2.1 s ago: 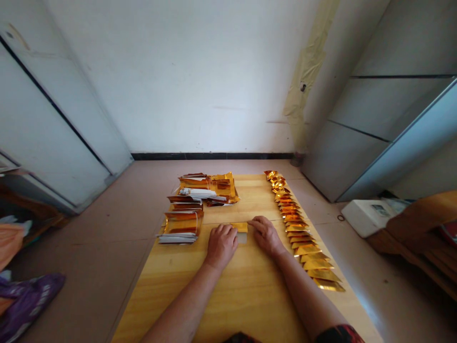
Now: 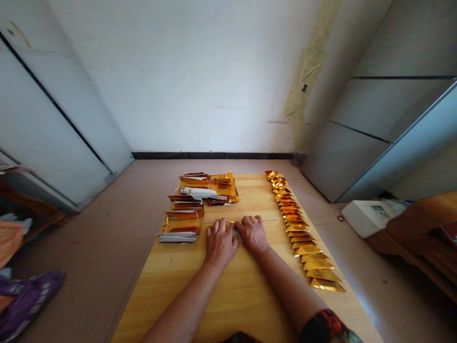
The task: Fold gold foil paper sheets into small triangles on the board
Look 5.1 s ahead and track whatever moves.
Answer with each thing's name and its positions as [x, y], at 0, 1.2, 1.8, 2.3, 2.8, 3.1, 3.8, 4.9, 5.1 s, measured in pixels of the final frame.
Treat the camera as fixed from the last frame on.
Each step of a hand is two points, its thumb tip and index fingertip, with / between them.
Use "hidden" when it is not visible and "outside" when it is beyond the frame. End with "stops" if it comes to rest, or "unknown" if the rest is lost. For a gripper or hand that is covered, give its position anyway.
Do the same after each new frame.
left hand: [234, 236]/[235, 224] [235, 236]/[238, 226] [235, 236]/[237, 225] [237, 235]/[240, 229] [237, 242]/[242, 235] stops
right hand: [237, 231]/[235, 226] [242, 224]/[241, 225] [246, 229]/[244, 233] [248, 233]/[243, 232] [250, 235]/[245, 235] [247, 243]/[246, 238] [246, 238]/[245, 237] [246, 232]/[246, 233] [246, 231]/[246, 232]

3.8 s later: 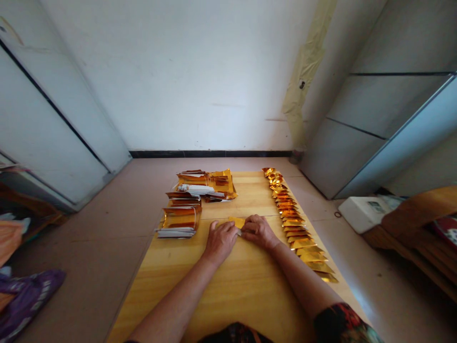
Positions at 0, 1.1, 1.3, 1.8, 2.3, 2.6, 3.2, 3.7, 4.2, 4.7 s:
left hand: [236, 233]/[238, 233] [233, 235]/[237, 235] [232, 236]/[238, 233] [233, 238]/[239, 235] [233, 238]/[239, 235] [235, 235]/[238, 235] [229, 230]/[232, 232] [228, 233]/[232, 237] [227, 236]/[234, 235] [228, 238]/[235, 236]
right hand: [243, 234]/[242, 232] [242, 227]/[243, 228] [243, 227]/[243, 228] [244, 227]/[243, 227] [248, 226]/[244, 227] [243, 225]/[243, 223] [241, 230]/[237, 232] [237, 229]/[236, 229] [236, 232]/[234, 232] [241, 230]/[237, 234]

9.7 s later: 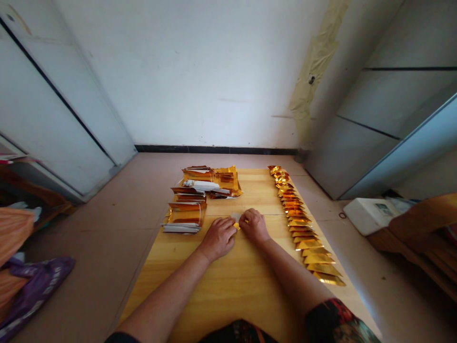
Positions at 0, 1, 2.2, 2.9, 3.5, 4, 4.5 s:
right hand: [243, 220]/[242, 222] [242, 225]/[243, 223] [241, 225]/[240, 224] [242, 229]/[240, 232] [242, 232]/[240, 230] [239, 229]/[240, 231] [240, 228]/[238, 228]

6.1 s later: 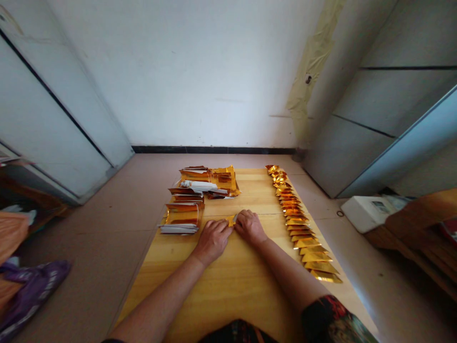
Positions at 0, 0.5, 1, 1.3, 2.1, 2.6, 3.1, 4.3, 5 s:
left hand: [227, 234]/[234, 229] [228, 233]/[234, 230] [228, 233]/[234, 230] [231, 231]/[232, 232] [224, 225]/[229, 226] stops
right hand: [236, 223]/[238, 225] [240, 220]/[240, 224] [244, 223]/[239, 221] [241, 224]/[239, 221] [240, 232]/[235, 233] [237, 231]/[235, 228] [236, 226]/[235, 229] [236, 228]/[232, 225] [234, 221]/[233, 223]

